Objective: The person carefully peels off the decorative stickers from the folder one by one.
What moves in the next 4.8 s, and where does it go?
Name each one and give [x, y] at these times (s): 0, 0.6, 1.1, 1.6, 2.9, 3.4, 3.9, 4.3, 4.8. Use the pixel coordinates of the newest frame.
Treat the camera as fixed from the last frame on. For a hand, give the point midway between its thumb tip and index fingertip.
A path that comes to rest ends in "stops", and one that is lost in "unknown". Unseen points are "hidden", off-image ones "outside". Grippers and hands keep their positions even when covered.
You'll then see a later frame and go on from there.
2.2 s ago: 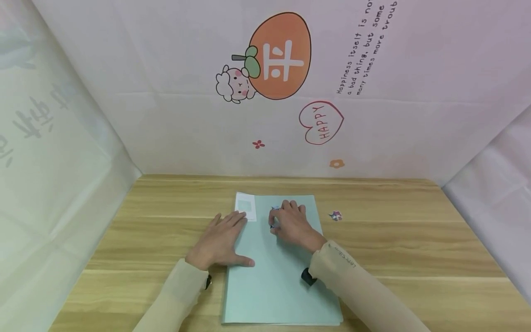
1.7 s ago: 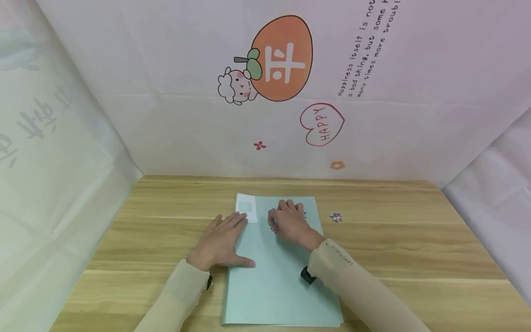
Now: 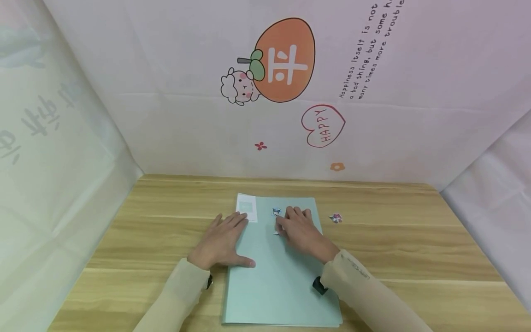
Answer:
small blue-and-white cartoon sticker: [276, 233] [278, 235] [281, 236] [282, 237] [323, 230] [339, 229] [342, 225] stops
right hand: [286, 234] [288, 233] [292, 235] [294, 235] [331, 233] [347, 229] [349, 228] stops

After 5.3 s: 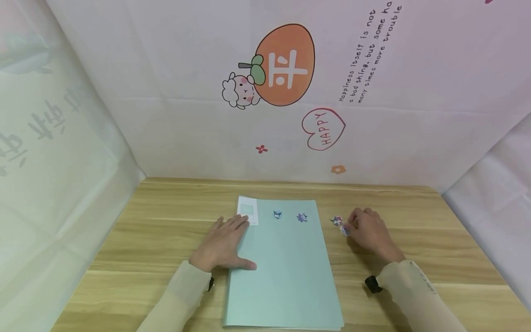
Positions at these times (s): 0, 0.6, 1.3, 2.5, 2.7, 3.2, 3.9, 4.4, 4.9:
right hand: [352, 225] [339, 226] [326, 223] [309, 219] [309, 218] stops

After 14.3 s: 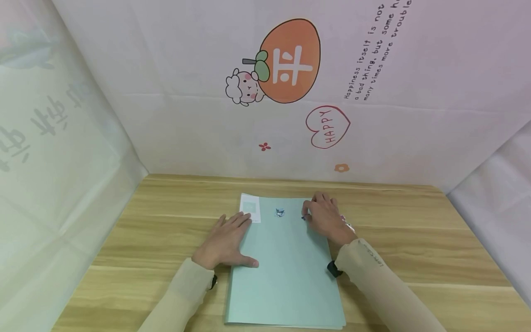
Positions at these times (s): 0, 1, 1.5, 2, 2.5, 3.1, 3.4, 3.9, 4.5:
small purple cartoon sticker: [304, 218] [308, 220] [313, 221] [326, 229] [339, 233] [341, 239] stops
right hand: [310, 217] [316, 220] [320, 222] [334, 229] [346, 230] [348, 238] [346, 240] stops

